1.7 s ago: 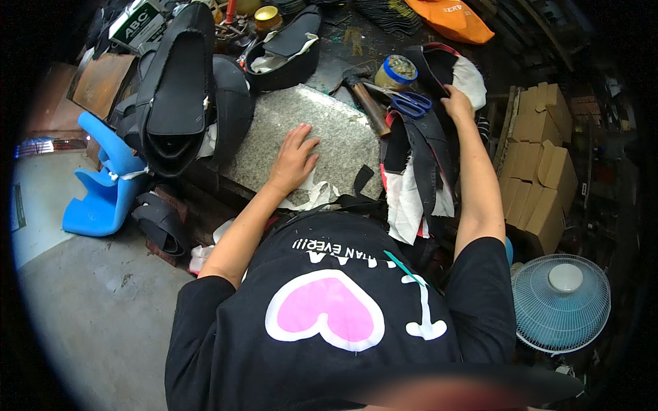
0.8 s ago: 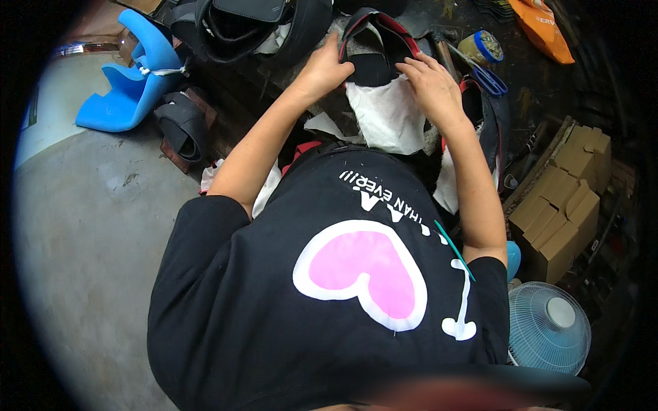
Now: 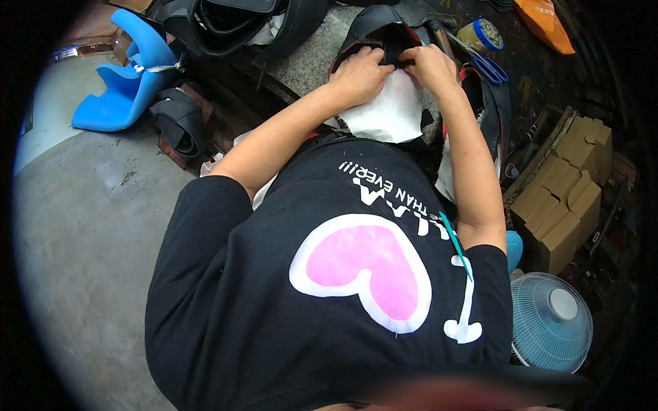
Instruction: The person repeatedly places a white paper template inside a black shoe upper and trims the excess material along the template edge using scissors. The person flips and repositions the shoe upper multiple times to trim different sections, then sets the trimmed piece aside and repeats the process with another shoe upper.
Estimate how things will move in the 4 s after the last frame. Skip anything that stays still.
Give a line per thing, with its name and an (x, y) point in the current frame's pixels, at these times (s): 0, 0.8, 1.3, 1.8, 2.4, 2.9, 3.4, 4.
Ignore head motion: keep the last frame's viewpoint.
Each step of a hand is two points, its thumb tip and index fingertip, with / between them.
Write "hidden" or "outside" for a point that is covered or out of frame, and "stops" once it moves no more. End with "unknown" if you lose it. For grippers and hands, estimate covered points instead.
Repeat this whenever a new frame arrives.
black shoe upper with white lining: (382, 67) (382, 66) (379, 66) (405, 66) (396, 65) (401, 65) (420, 89) (414, 72)
left hand: (380, 78)/(391, 66) (386, 87)/(397, 73) (356, 49)/(356, 26) (366, 58)/(362, 30) (361, 86)/(382, 76) (371, 90)/(388, 81) (366, 66)/(398, 54) (399, 60)/(413, 42)
right hand: (410, 67)/(402, 57) (413, 88)/(409, 76) (410, 55)/(417, 58) (429, 59)/(428, 45) (404, 89)/(396, 76) (400, 94)/(390, 82) (530, 119)/(468, 86) (456, 68)/(455, 45)

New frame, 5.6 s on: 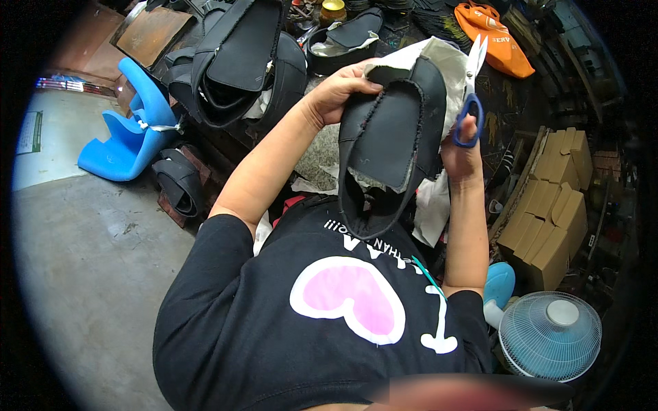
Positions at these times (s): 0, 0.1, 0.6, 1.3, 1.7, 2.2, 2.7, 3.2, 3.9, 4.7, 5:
black shoe upper with white lining: (393, 139) (391, 142) (379, 132) (349, 111) (351, 108) (349, 109) (355, 111) (355, 116) (358, 125) (340, 140) (334, 154)
blue-handled scissors: (470, 95) (463, 99) (476, 96) (444, 129) (425, 155) (421, 162) (425, 154) (427, 155) (427, 151) (435, 163) (439, 173)
left hand: (381, 88)/(397, 66) (373, 91)/(391, 74) (370, 100)/(391, 46) (310, 64)/(330, 18) (310, 65)/(332, 22) (307, 67)/(328, 27) (320, 71)/(344, 33) (324, 76)/(349, 36) (333, 86)/(360, 52) (331, 115)/(363, 94) (334, 129)/(368, 112)
right hand: (452, 114)/(450, 96) (431, 115)/(443, 97) (434, 108)/(457, 98) (432, 161)/(427, 138) (416, 185)/(416, 167) (420, 191)/(411, 178) (413, 180)/(418, 168) (413, 181)/(419, 171) (415, 176)/(419, 167) (425, 188)/(437, 177) (431, 189)/(442, 181)

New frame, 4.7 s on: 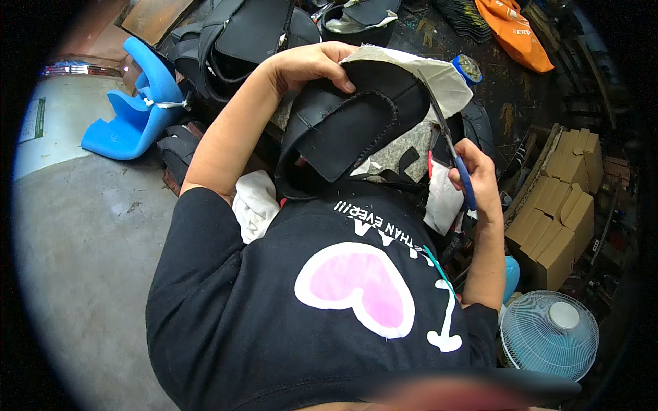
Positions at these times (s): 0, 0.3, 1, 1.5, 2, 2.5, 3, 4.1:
black shoe upper with white lining: (355, 118) (348, 132) (345, 142) (357, 135) (357, 156) (338, 156) (336, 160) (346, 172)
blue-handled scissors: (452, 149) (456, 160) (455, 166) (452, 155) (447, 167) (464, 165) (440, 183) (450, 171)
left hand: (347, 92)/(381, 72) (349, 106)/(385, 92) (359, 121)/(392, 109) (374, 127)/(390, 114) (326, 164)/(347, 154) (287, 144)/(336, 136) (282, 131)/(341, 120) (291, 137)/(346, 130)
right hand: (441, 174)/(454, 164) (447, 175)/(458, 168) (451, 178)/(458, 179) (447, 167)/(460, 169) (448, 181)/(460, 178) (468, 185)/(467, 176) (447, 205)/(432, 187) (474, 195)/(442, 184)

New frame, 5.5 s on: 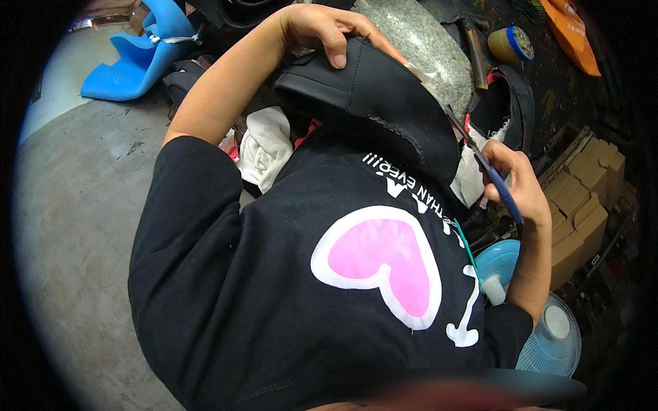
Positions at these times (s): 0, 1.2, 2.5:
black shoe upper with white lining: (375, 108) (375, 112) (394, 101)
blue-handled scissors: (482, 160) (477, 154) (578, 133)
left hand: (323, 68)/(384, 68) (339, 72)/(426, 59) (342, 93)/(363, 76)
right hand: (479, 193)/(488, 170) (476, 187)/(480, 165) (571, 134)/(565, 131)

